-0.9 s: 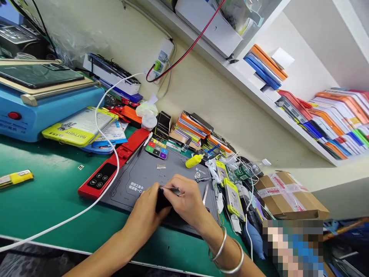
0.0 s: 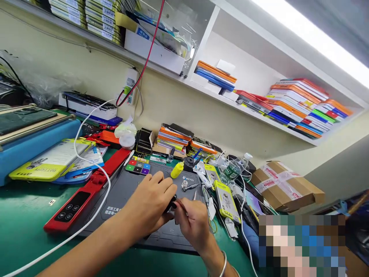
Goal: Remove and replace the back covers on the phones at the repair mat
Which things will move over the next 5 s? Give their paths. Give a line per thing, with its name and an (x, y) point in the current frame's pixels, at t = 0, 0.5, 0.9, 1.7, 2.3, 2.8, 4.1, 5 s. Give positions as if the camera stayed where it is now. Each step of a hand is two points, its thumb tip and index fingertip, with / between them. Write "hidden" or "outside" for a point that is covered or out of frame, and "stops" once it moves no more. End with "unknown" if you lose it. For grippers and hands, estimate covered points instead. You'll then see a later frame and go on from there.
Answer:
black smartphone body: (171, 204) (168, 207) (163, 198) (161, 195) (162, 193) (162, 191) (152, 195) (151, 190)
black phone back cover: (170, 205) (165, 203) (161, 202) (162, 197) (163, 195) (164, 193) (156, 191) (155, 186)
small yellow squeeze bottle: (177, 170) (177, 170) (177, 170) (177, 170) (177, 170) (177, 170) (187, 189) (165, 160)
clear plastic pry pick: hidden hidden (171, 197) (169, 184) (162, 178) (162, 175) (169, 182) (169, 182)
left hand: (168, 207)/(171, 198) (166, 203)/(171, 198) (171, 198)/(165, 172) (164, 197)/(162, 174) (163, 199)/(162, 173) (165, 198)/(164, 171) (158, 197)/(154, 184) (156, 191)/(151, 181)
right hand: (175, 201)/(177, 219) (172, 201)/(182, 217) (170, 200)/(183, 214) (170, 187)/(184, 198) (165, 183)/(179, 187) (165, 178)/(179, 181) (188, 192)/(184, 186) (163, 162)/(166, 158)

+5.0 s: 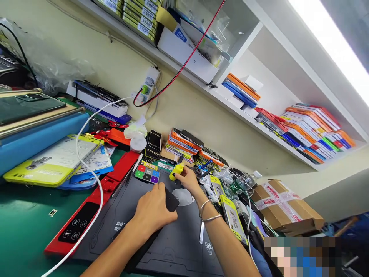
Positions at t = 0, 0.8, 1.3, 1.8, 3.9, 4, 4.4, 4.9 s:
black smartphone body: (165, 206) (177, 209) (179, 212) (180, 216) (183, 213) (186, 216) (181, 217) (179, 214)
black phone back cover: (169, 202) (179, 210) (181, 213) (181, 217) (184, 214) (187, 217) (182, 219) (180, 215)
clear plastic pry pick: (183, 197) (186, 197) (185, 197) (186, 205) hidden hidden hidden hidden
left hand: (171, 208)/(165, 196) (186, 213)/(176, 199) (185, 214)/(177, 202) (186, 218)/(178, 206) (192, 226)/(179, 196) (190, 225)/(178, 199) (182, 222)/(178, 205) (181, 217)/(175, 201)
right hand: (174, 173)/(177, 169) (187, 198)/(196, 214) (186, 198)/(196, 213) (186, 206)/(194, 219) (180, 199)/(191, 210) (179, 198)/(189, 212) (180, 201)/(192, 215) (177, 193)/(188, 207)

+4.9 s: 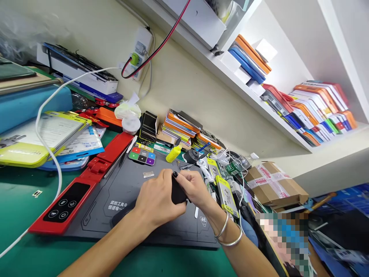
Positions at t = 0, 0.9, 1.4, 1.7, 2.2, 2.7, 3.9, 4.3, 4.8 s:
black smartphone body: (176, 193) (161, 196) (166, 201) (170, 202) (169, 198) (173, 201) (183, 193) (182, 193) (181, 189)
black phone back cover: (177, 194) (160, 196) (162, 200) (166, 202) (165, 198) (170, 201) (178, 191) (177, 190) (177, 187)
left hand: (178, 196)/(173, 181) (184, 182)/(170, 160) (173, 163)/(168, 159) (181, 174)/(176, 157) (176, 171)/(174, 160) (178, 173)/(178, 163) (185, 190)/(181, 167) stops
right hand: (174, 173)/(186, 186) (193, 160)/(196, 173) (171, 181)/(175, 182) (167, 205)/(172, 189) (167, 196)/(171, 187) (172, 197)/(175, 189) (184, 193)/(180, 172) (183, 192)/(180, 172) (184, 196)/(178, 172)

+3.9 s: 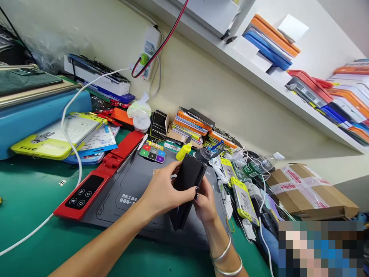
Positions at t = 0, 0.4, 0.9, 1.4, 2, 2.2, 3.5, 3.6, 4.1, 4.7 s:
black smartphone body: (191, 192) (191, 192) (189, 187) (172, 175) (171, 174) (173, 178) (190, 193) (191, 195) (191, 199) (191, 201)
black phone back cover: (186, 189) (185, 189) (185, 185) (167, 174) (167, 173) (169, 177) (190, 194) (191, 196) (191, 201) (191, 203)
clear plastic pry pick: hidden hidden hidden (178, 179) (177, 181) (190, 166) (203, 169) (205, 175) (201, 175) (201, 175)
left hand: (193, 189)/(190, 165) (194, 188)/(191, 165) (191, 189)/(189, 163) (175, 159)/(167, 150) (173, 156)/(170, 152) (176, 160)/(170, 151) (190, 200)/(192, 168) (191, 203)/(195, 171) (195, 206)/(195, 177) (195, 208)/(194, 179)
right hand: (192, 192)/(188, 171) (192, 191)/(188, 170) (191, 195)/(186, 169) (189, 173)/(188, 169) (178, 190)/(180, 179) (190, 170)/(194, 179) (207, 175)/(225, 188) (207, 181)/(225, 192) (203, 181)/(220, 191) (206, 178)/(217, 195)

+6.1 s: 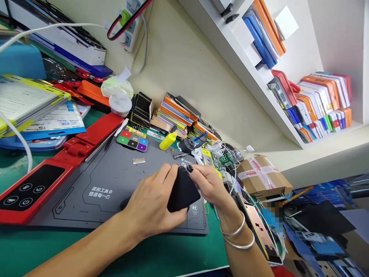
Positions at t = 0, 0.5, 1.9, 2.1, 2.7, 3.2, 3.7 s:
black smartphone body: (178, 192) (179, 193) (182, 201) (181, 199) (182, 198) (168, 188) (154, 179)
black phone back cover: (178, 194) (179, 195) (182, 202) (181, 201) (182, 199) (168, 188) (148, 180)
clear plastic pry pick: (186, 165) (189, 167) (188, 175) (188, 174) (190, 174) (186, 152) (180, 153)
left hand: (179, 198)/(181, 173) (180, 200)/(182, 171) (181, 208)/(188, 178) (180, 208)/(186, 179) (180, 206)/(184, 177) (180, 186)/(175, 159) (156, 149)/(156, 154)
right hand: (188, 167)/(201, 181) (192, 167)/(201, 183) (191, 177)/(205, 188) (190, 174)/(203, 186) (192, 168)/(201, 185) (183, 152)/(185, 157) (181, 151)/(183, 158)

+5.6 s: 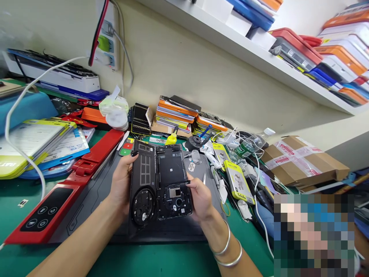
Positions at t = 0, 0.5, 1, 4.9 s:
black smartphone body: (172, 182) (176, 183) (182, 183) hidden
black phone back cover: (143, 187) (143, 187) (142, 187) (164, 218)
right hand: (186, 181)/(172, 171) (188, 175)/(174, 169) (196, 168)/(177, 172) (176, 183)/(174, 188)

